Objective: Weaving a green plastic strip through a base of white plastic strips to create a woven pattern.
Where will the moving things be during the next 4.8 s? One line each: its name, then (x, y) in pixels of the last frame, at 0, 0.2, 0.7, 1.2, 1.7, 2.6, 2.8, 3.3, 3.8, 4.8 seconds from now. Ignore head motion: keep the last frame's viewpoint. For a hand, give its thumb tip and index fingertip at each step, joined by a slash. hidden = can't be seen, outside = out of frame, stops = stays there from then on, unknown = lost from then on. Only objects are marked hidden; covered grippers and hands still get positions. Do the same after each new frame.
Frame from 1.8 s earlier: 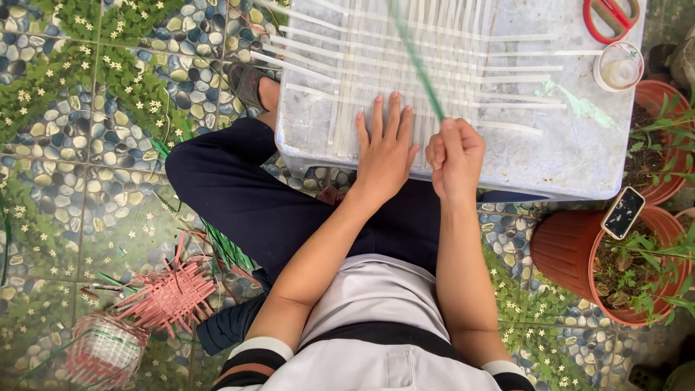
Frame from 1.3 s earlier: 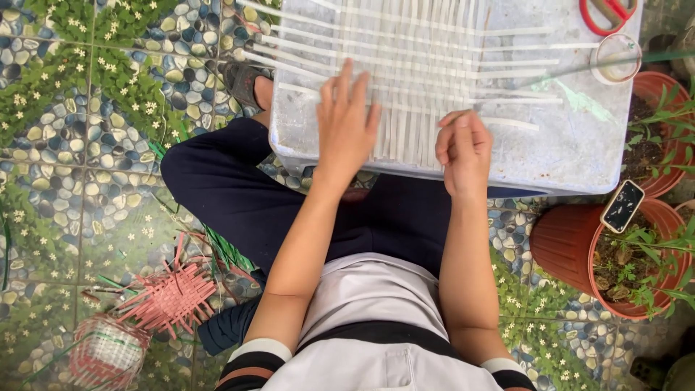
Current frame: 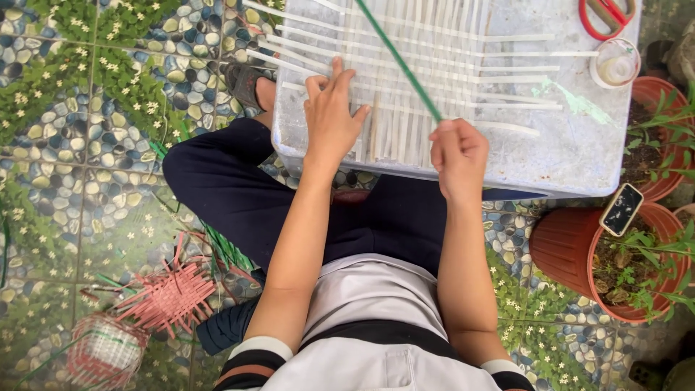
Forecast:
green plastic strip: (397, 56) (411, 61) (451, 70) (464, 74) (435, 64) (400, 75) (595, 122) (437, 68) (432, 80) (430, 75)
right hand: (441, 126)/(433, 139) (431, 122)/(422, 146) (473, 131)/(456, 142) (463, 125)/(447, 149) (512, 128)/(493, 154) (475, 129)/(461, 151) (511, 136)/(486, 155) (501, 135)/(489, 168) (489, 126)/(485, 160) (493, 132)/(492, 167)

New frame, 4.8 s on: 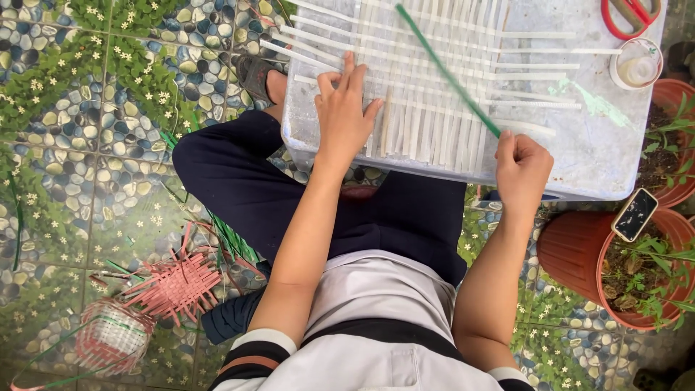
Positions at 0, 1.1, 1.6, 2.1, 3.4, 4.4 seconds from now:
green plastic strip: (445, 72) (483, 65) (548, 68) (592, 83) (415, 84) (413, 123)
left hand: (381, 102)/(365, 70) (379, 103)/(364, 70) (380, 102)/(365, 71) (380, 102)/(365, 70) (379, 103)/(366, 71) (384, 112)/(306, 39)
right hand: (508, 132)/(505, 167) (516, 136)/(497, 161) (551, 135)/(526, 155) (516, 136)/(496, 155) (483, 136)/(473, 169) (487, 151)/(490, 178)

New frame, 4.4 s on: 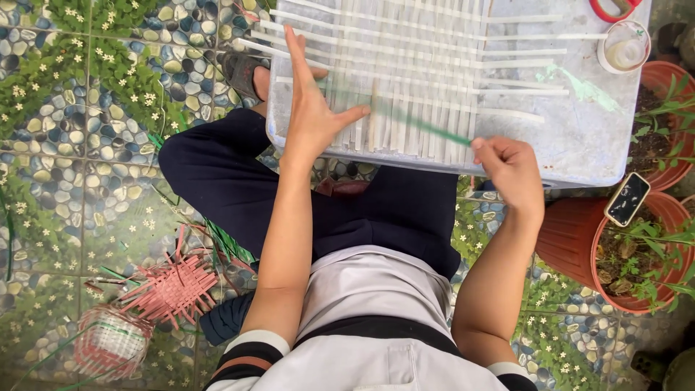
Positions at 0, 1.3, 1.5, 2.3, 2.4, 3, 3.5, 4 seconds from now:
green plastic strip: (400, 115) (445, 47) (452, 36) (546, 88) (465, 86) (488, 103) (493, 47) hidden
left hand: (369, 105)/(283, 32) (394, 68)/(368, 17) (396, 68)/(374, 30) (387, 75)/(367, 51) (387, 72)/(366, 49) (391, 65)/(375, 36) (390, 68)/(374, 37) (387, 69)/(370, 41)
right hand: (475, 141)/(479, 168) (518, 115)/(493, 138) (514, 125)/(496, 138) (508, 124)/(492, 146) (477, 129)/(462, 148) (483, 132)/(479, 135) (506, 119)/(498, 116) (501, 95)/(486, 123)

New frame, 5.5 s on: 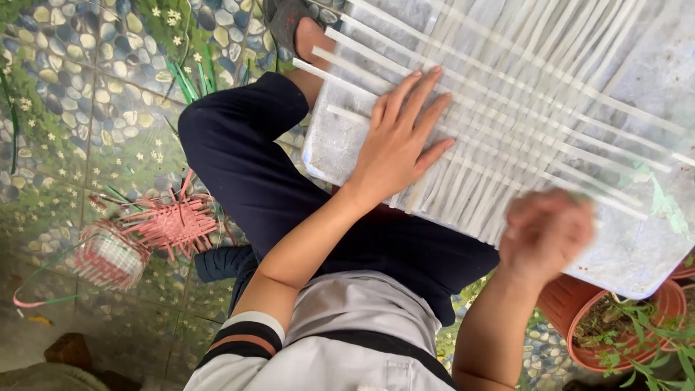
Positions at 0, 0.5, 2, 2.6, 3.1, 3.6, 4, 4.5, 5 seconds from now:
green plastic strip: hidden (693, 324) outside (531, 133) (518, 102) (577, 100) (636, 85) (607, 54) outside
right hand: (570, 209)/(543, 209) (638, 301)/(594, 281) (625, 333)/(605, 325) (525, 205)/(501, 217) (504, 201)/(480, 213) (560, 188)/(537, 196) (574, 168)/(539, 184) (602, 152)/(567, 171) outside

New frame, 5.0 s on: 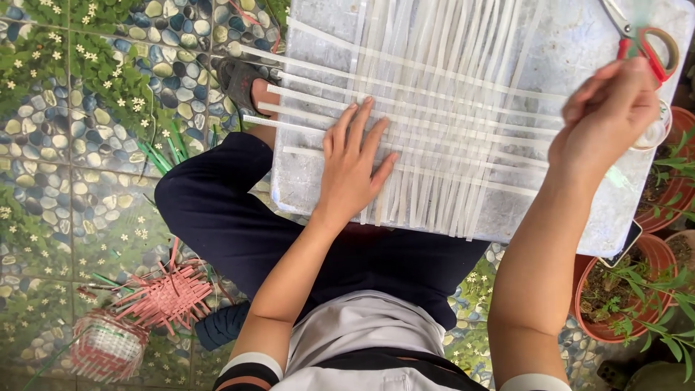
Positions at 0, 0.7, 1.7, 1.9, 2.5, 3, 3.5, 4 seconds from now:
green plastic strip: (641, 16) (428, 28) (446, 38) (418, 45) (535, 14) (509, 27) (643, 43) (588, 25)
right hand: (639, 62)/(596, 80) (474, 62)/(466, 99) (433, 83)/(440, 120) (412, 106)/(424, 136) (555, 55)/(531, 89) (529, 69)/(506, 100) (561, 74)/(530, 95) (576, 75)/(541, 103)

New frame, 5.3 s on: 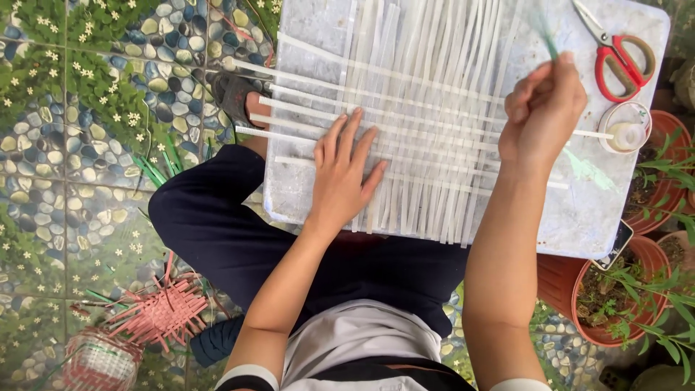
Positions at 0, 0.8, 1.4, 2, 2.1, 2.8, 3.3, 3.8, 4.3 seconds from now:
green plastic strip: (540, 22) (589, 23) (628, 23) hidden hidden hidden (490, 23) (584, 53) (690, 86)
right hand: (573, 59)/(539, 78) (609, 70)/(579, 82) (642, 87)/(608, 92) (669, 96)/(638, 85) (651, 78)/(615, 81) (624, 90)/(586, 95) (571, 79)/(536, 99) (574, 61)/(541, 87) (601, 96)/(561, 106)

